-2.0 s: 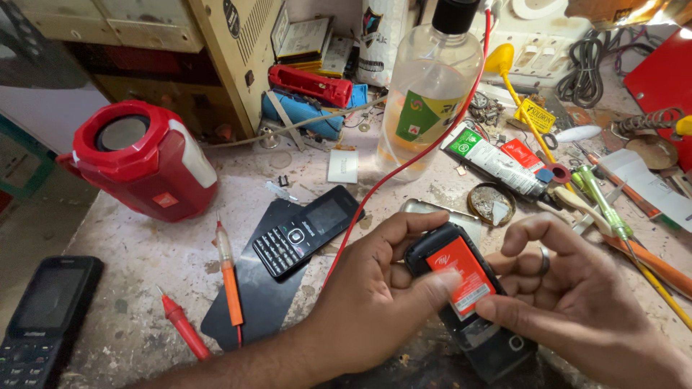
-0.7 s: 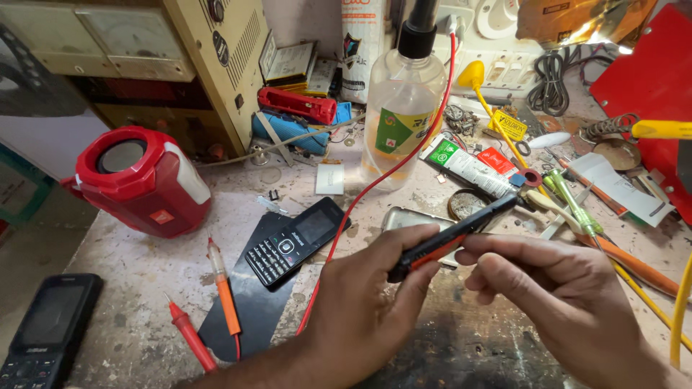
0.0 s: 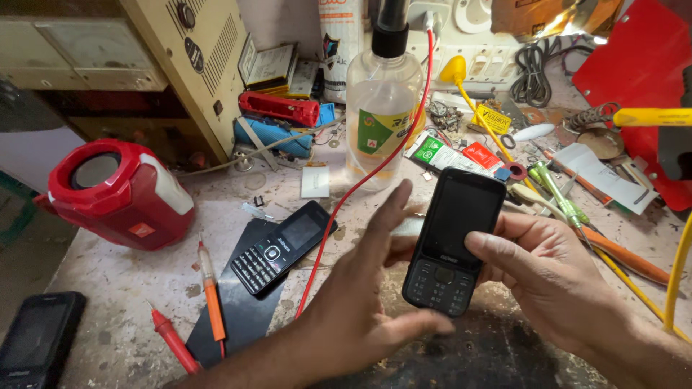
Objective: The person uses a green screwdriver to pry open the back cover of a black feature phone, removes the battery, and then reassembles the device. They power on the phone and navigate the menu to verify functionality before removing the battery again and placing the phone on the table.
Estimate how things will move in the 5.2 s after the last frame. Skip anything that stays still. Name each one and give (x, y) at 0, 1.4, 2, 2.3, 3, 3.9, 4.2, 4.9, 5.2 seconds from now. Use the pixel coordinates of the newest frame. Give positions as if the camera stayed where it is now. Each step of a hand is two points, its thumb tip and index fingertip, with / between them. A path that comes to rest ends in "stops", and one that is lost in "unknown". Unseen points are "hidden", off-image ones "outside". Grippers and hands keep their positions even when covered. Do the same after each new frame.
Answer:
black Gionee feature phone: (453, 241) (437, 247) (452, 257) (419, 224) (425, 228) (423, 228) (437, 219) (441, 209) (442, 210)
left hand: (453, 333)/(410, 186) (429, 322)/(439, 214) (427, 327)/(456, 230) (427, 299)/(417, 190) (428, 298)/(411, 180) (427, 296)/(407, 177) (440, 287)/(423, 169) (443, 276)/(430, 164) (444, 275)/(433, 160)
right hand: (478, 237)/(456, 233) (457, 245)/(440, 244) (511, 171)/(494, 169) (467, 243)/(445, 215) (448, 266)/(432, 232) (446, 265)/(428, 232) (457, 252)/(441, 219) (461, 244)/(443, 210) (477, 211)/(447, 212)

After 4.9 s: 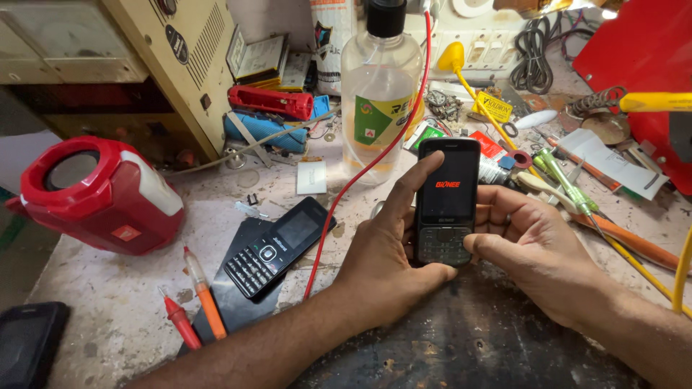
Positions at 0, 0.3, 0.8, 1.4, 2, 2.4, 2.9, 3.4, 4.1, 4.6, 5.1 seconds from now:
left hand: (452, 274)/(434, 154) (453, 274)/(438, 149) (453, 285)/(444, 160) (451, 282)/(439, 158) (450, 280)/(436, 155) (450, 279)/(432, 152) (448, 279)/(419, 140) (445, 279)/(420, 138) (445, 282)/(414, 143) (448, 272)/(407, 134) (447, 273)/(407, 135)
right hand: (469, 239)/(448, 204) (485, 204)/(452, 205) (486, 196)/(454, 200) (483, 194)/(452, 203) (482, 207)/(454, 181) (479, 214)/(486, 137) (482, 213)/(488, 137) (482, 209)/(485, 134) (481, 211)/(482, 139) (541, 176)/(540, 123) (519, 192)/(521, 138)

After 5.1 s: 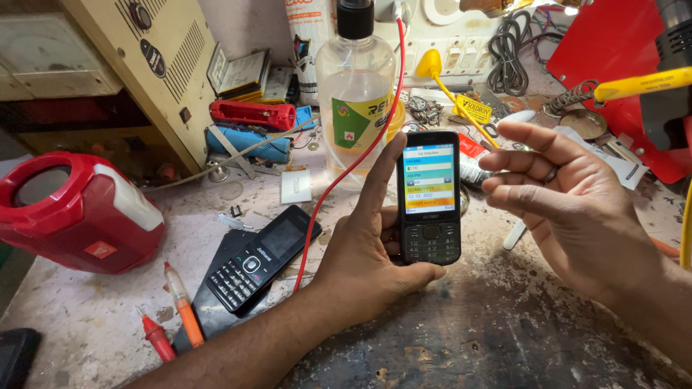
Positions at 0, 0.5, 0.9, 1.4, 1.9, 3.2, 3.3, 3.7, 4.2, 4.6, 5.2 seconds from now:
black Gionee feature phone: (429, 199) (431, 199) (433, 200) (436, 200) (444, 199) (437, 195) (435, 191) (434, 192) (440, 195) (437, 193) (443, 194)
left hand: (439, 274)/(389, 136) (442, 274)/(393, 136) (439, 274)/(398, 136) (441, 276)/(399, 136) (452, 274)/(404, 135) (450, 271)/(391, 126) (447, 272)/(387, 126) (446, 271)/(389, 127) (446, 266)/(402, 132) (451, 266)/(394, 130) (442, 264)/(401, 132)
right hand: (506, 188)/(503, 135) (462, 253)/(426, 195) (457, 239)/(430, 197) (455, 238)/(429, 202) (441, 263)/(436, 187) (458, 244)/(431, 176) (468, 242)/(430, 180) (463, 235)/(431, 176) (433, 252)/(428, 174) (441, 249)/(428, 178) (434, 252)/(429, 178)

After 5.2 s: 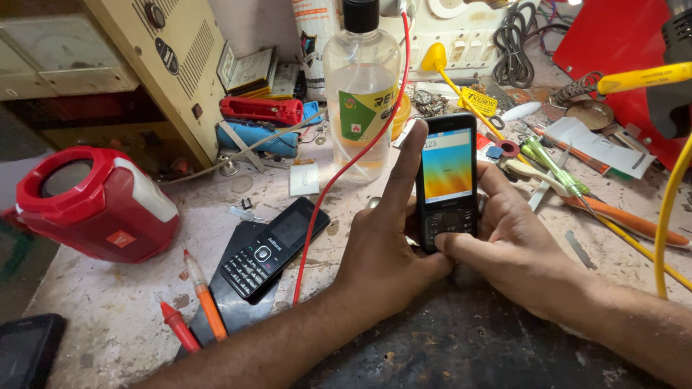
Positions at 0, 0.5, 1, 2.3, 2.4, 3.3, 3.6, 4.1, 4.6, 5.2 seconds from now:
right hand: (440, 239)/(434, 168) (449, 236)/(423, 164) (454, 236)/(433, 168) (441, 246)/(432, 158) (441, 242)/(432, 158) (461, 243)/(435, 171) (455, 242)/(430, 169) (473, 236)/(428, 161) (455, 248)/(428, 165) (446, 252)/(438, 164)

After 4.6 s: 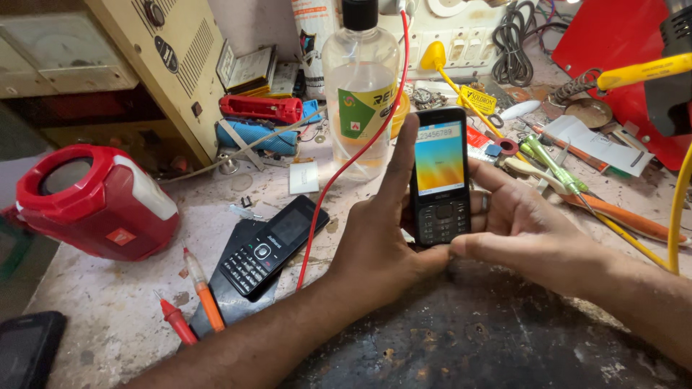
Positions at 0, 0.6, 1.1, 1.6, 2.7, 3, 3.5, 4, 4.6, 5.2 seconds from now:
left hand: (455, 249)/(398, 117) (449, 252)/(417, 123) (451, 252)/(403, 121) (452, 255)/(409, 125) (456, 247)/(389, 117) (460, 245)/(389, 115) (454, 246)/(386, 111) (452, 246)/(386, 112) (462, 248)/(400, 113) (463, 246)/(399, 114)
right hand: (454, 246)/(427, 163) (445, 249)/(437, 162) (446, 247)/(432, 162) (445, 249)/(435, 155) (461, 243)/(434, 163) (460, 243)/(437, 160) (484, 237)/(441, 155) (477, 236)/(439, 154) (481, 217)/(448, 170) (474, 216)/(447, 173)

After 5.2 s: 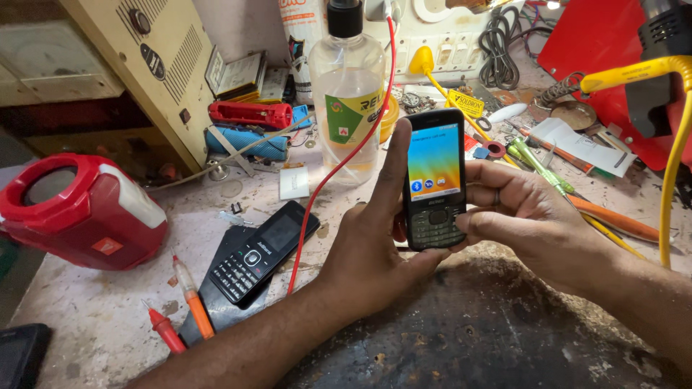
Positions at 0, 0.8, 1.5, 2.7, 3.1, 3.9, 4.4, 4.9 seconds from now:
left hand: (452, 250)/(386, 120) (447, 256)/(397, 126) (449, 254)/(397, 124) (446, 256)/(402, 125) (449, 251)/(385, 120) (448, 256)/(401, 124) (449, 256)/(407, 129) (451, 254)/(391, 122)
right hand: (462, 220)/(436, 177) (450, 226)/(431, 177) (450, 228)/(431, 177) (452, 218)/(434, 182) (468, 219)/(431, 175) (444, 226)/(433, 179) (437, 223)/(429, 175) (450, 226)/(427, 172)

